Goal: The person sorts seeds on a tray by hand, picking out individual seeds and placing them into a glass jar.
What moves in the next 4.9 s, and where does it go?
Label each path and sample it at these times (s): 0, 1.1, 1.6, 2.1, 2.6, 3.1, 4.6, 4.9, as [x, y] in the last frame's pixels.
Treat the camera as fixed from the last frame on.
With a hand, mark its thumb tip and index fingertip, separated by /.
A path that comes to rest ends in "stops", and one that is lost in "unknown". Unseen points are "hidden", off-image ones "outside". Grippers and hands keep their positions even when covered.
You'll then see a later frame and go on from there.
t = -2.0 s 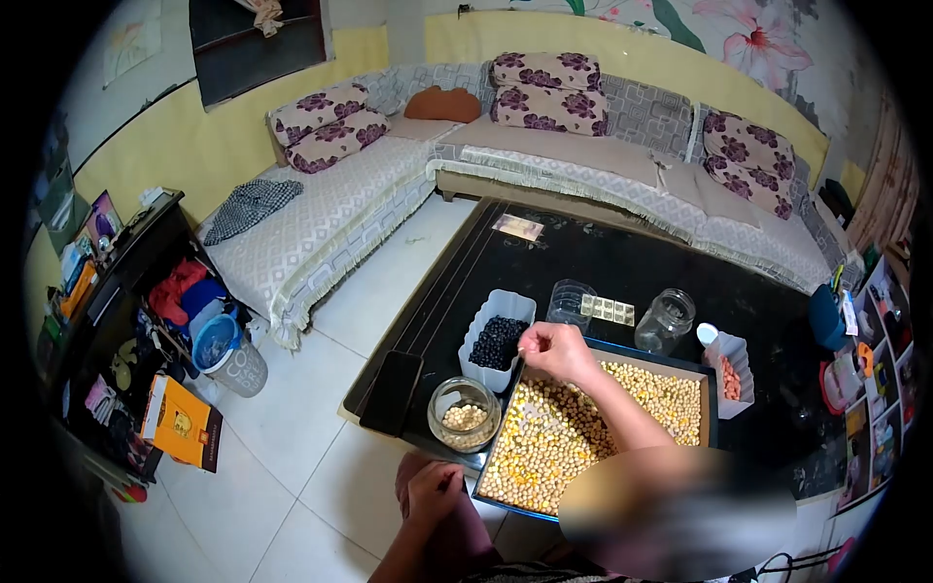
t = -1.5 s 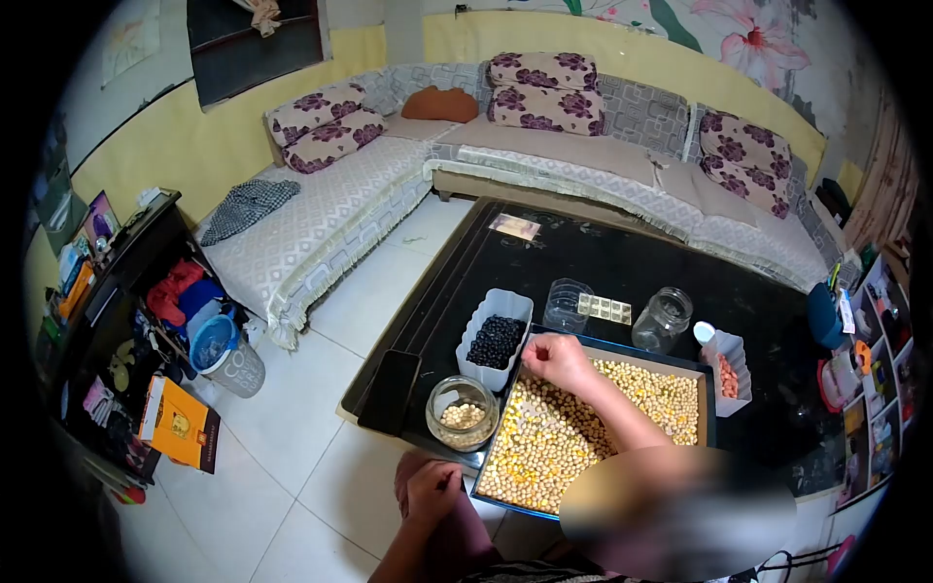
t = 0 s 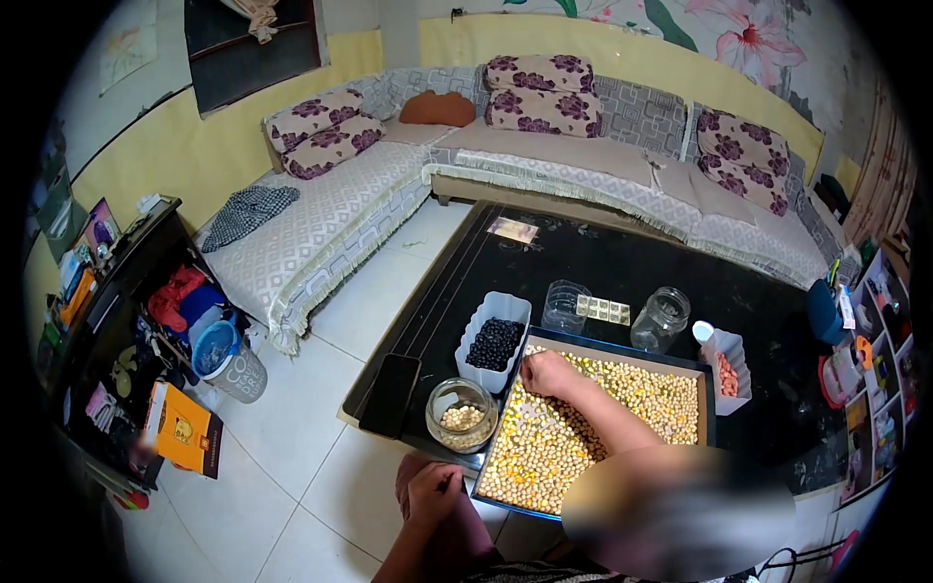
right hand: [526, 380]/[530, 375] [550, 357]/[543, 346] [544, 360]/[538, 356] [539, 369]/[536, 366] [509, 360]/[507, 356] [556, 365]/[555, 358] [544, 371]/[542, 368] [544, 367]/[544, 364]

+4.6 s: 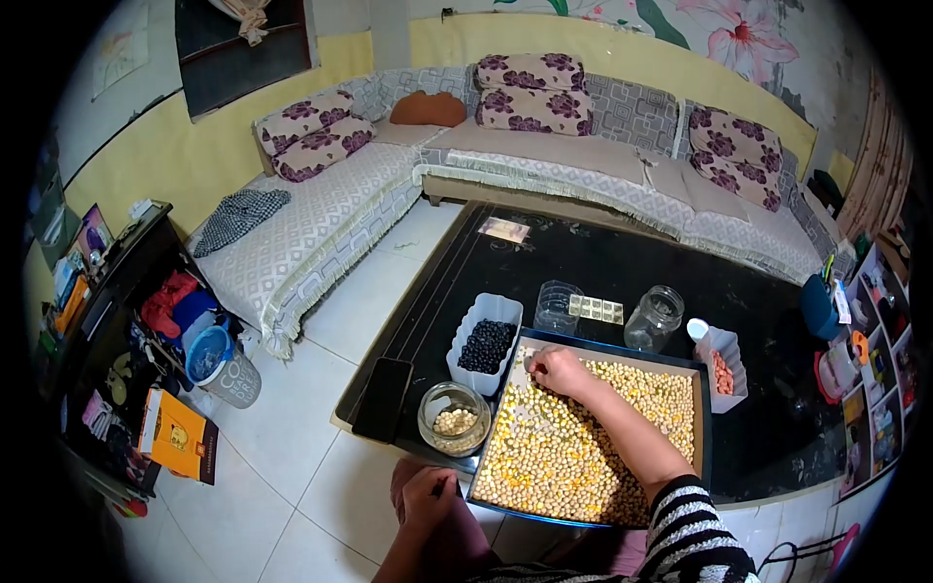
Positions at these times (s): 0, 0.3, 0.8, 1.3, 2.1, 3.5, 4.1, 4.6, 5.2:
right hand: [537, 372]/[535, 369] [537, 368]/[537, 365] [515, 360]/[518, 358] [511, 374]/[514, 368] [552, 372]/[548, 368] [546, 391]/[545, 387] [550, 386]/[548, 384] [531, 381]/[531, 376] [524, 374]/[525, 371]

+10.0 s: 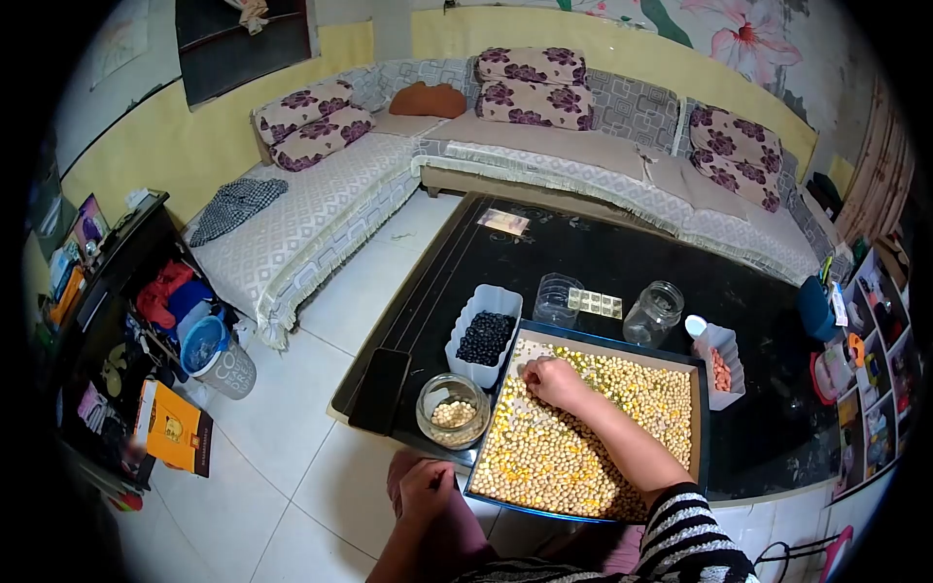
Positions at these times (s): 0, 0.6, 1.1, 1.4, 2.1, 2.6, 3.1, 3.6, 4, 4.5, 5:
right hand: [534, 384]/[526, 379] [529, 380]/[527, 377] [463, 391]/[461, 382] [496, 378]/[498, 372] [529, 377]/[528, 373] [531, 381]/[530, 376] [467, 397]/[463, 388] [518, 384]/[517, 378] stops

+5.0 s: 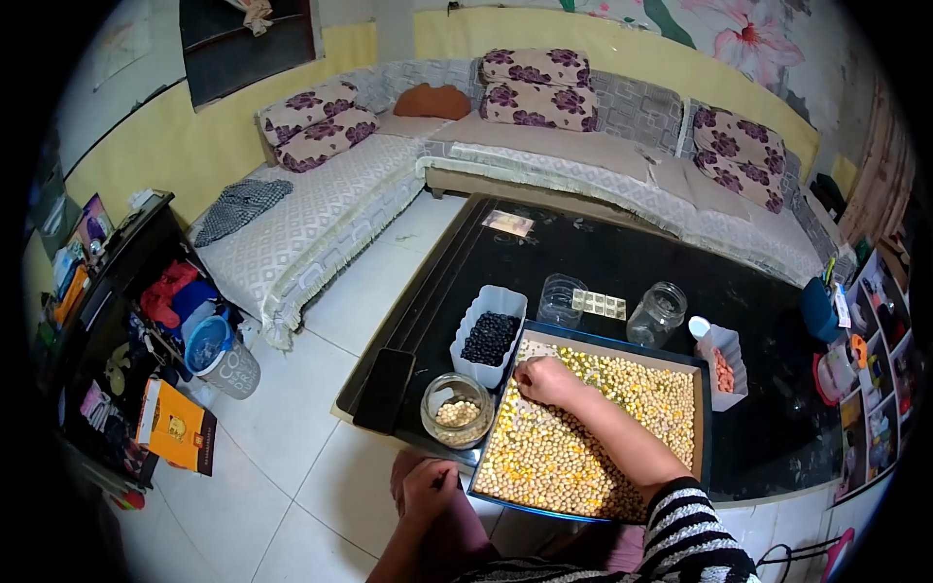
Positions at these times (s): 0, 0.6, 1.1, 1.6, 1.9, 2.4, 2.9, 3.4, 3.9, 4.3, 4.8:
right hand: [523, 383]/[521, 378] [508, 370]/[507, 365] [524, 389]/[520, 385] [522, 392]/[516, 385] [520, 392]/[519, 387] [519, 369]/[519, 364] [517, 384]/[517, 378] [540, 396]/[537, 390] [535, 400]/[533, 396] [532, 391]/[531, 389] [477, 388]/[474, 383]

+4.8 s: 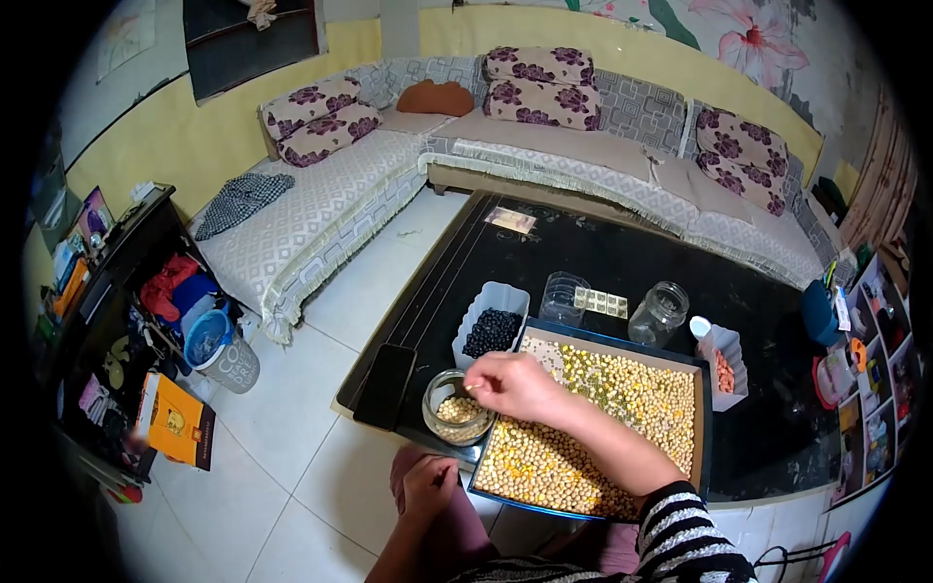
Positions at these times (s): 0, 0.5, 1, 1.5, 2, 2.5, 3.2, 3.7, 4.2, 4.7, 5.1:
right hand: [480, 384]/[477, 379] [540, 391]/[539, 387] [539, 403]/[536, 398] [543, 402]/[541, 396] [487, 382]/[488, 376] [534, 398]/[533, 392] [533, 412]/[531, 402] [526, 404]/[524, 399] [532, 399]/[531, 393] [470, 387]/[467, 377] [528, 405]/[526, 399]

